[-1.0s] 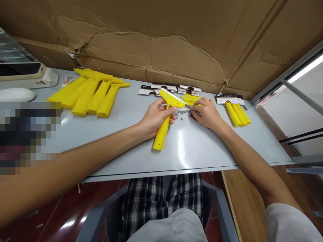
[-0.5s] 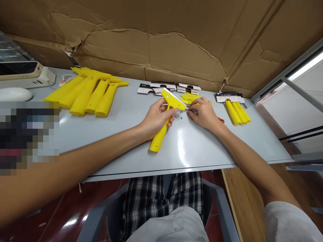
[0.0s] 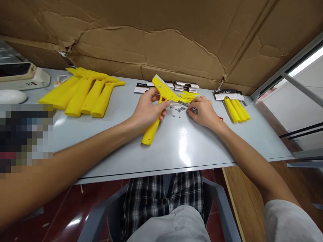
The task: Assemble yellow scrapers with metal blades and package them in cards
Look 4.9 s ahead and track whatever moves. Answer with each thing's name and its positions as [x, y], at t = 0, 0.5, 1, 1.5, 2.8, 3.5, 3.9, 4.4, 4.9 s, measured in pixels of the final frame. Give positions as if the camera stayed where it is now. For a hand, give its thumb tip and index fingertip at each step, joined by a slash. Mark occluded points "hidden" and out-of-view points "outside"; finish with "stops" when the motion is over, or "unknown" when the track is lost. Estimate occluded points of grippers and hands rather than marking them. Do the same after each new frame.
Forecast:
yellow scraper with metal blade: [159, 111] [160, 112] [162, 115] [166, 120] [167, 121] [161, 114] stops
left hand: [172, 104]/[167, 98] [173, 105]/[169, 99] [176, 109]/[171, 101] [182, 115]/[175, 108] [181, 116]/[175, 110] [174, 112]/[169, 101] [174, 112]/[171, 101] [175, 112]/[172, 102] [172, 111]/[171, 102]
right hand: [190, 111]/[188, 112] [190, 110]/[186, 111] [190, 106]/[189, 108] [180, 108]/[181, 109] [183, 108]/[190, 104] [199, 100]/[199, 101] [195, 108]/[195, 110] [192, 108]/[191, 108] [184, 116]/[181, 118]

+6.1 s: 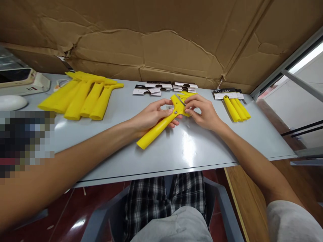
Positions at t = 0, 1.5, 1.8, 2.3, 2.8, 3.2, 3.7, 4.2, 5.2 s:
yellow scraper with metal blade: [166, 122] [169, 131] [169, 131] [169, 131] [168, 128] [165, 123] stops
red-handled screwdriver: [213, 119] [213, 119] [213, 119] [213, 119] [213, 119] [206, 119] [213, 106] [222, 88] [220, 91]
small metal screw: [184, 111] hidden hidden hidden [176, 107] [169, 101] stops
left hand: [177, 110]/[176, 106] [186, 121]/[177, 114] [187, 122]/[177, 114] [187, 124]/[177, 116] [183, 118]/[174, 111] [175, 110]/[167, 104] stops
right hand: [186, 109]/[185, 112] [177, 109]/[178, 110] [177, 109]/[179, 111] [179, 110]/[180, 112] [190, 105]/[194, 109] [204, 117]/[211, 116] [215, 112]/[215, 109] [231, 85]/[236, 84] [229, 88]/[234, 87]

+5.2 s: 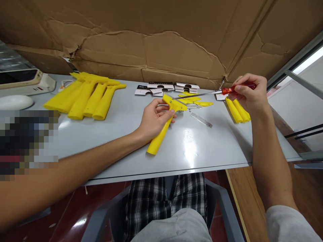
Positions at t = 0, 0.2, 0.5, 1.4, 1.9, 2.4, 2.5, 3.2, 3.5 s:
red-handled screwdriver: [222, 91] [221, 93] [220, 93] [220, 92] [220, 94] [209, 88] [214, 85] [214, 91] [222, 88]
right hand: [232, 89]/[236, 87] [230, 90]/[234, 88] [229, 90]/[233, 89] [229, 89]/[233, 88] [231, 90]/[236, 90] [222, 97]/[231, 76] [235, 75]/[236, 59] [226, 85]/[237, 76] [241, 72]/[251, 77]

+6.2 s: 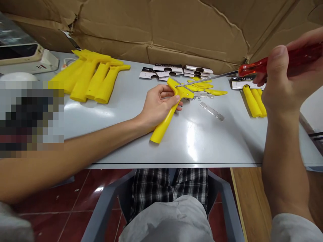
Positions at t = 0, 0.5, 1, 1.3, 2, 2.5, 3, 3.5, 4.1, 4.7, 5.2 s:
red-handled screwdriver: [243, 71] [242, 73] [250, 67] [247, 69] [245, 71] [244, 71] [262, 62] [247, 68] [246, 68] [243, 70] [243, 71]
left hand: [183, 97]/[176, 93] [184, 96]/[176, 93] [185, 97]/[177, 93] [185, 97]/[177, 92] [184, 98]/[176, 93] [184, 97]/[177, 94] [188, 97]/[176, 94] [190, 97]/[176, 93] [188, 98]/[177, 93] stops
right hand: [306, 29]/[288, 45] [267, 53]/[275, 42] [292, 38]/[288, 46] [289, 41]/[286, 56] [284, 40]/[280, 48] [272, 72]/[285, 37] [295, 49]/[317, 35] [289, 53]/[300, 43] [282, 53]/[285, 47] [272, 64]/[301, 35] [263, 65]/[288, 37]

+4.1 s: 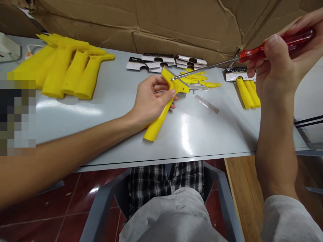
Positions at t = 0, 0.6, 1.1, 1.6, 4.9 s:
right hand: [280, 39]/[281, 34] [269, 52]/[299, 19] [260, 53]/[285, 22] [263, 48]/[276, 27] unknown

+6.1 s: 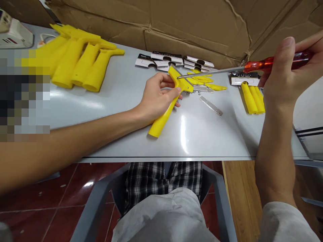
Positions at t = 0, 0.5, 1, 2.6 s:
right hand: [293, 31]/[282, 58] [260, 60]/[287, 39] unknown

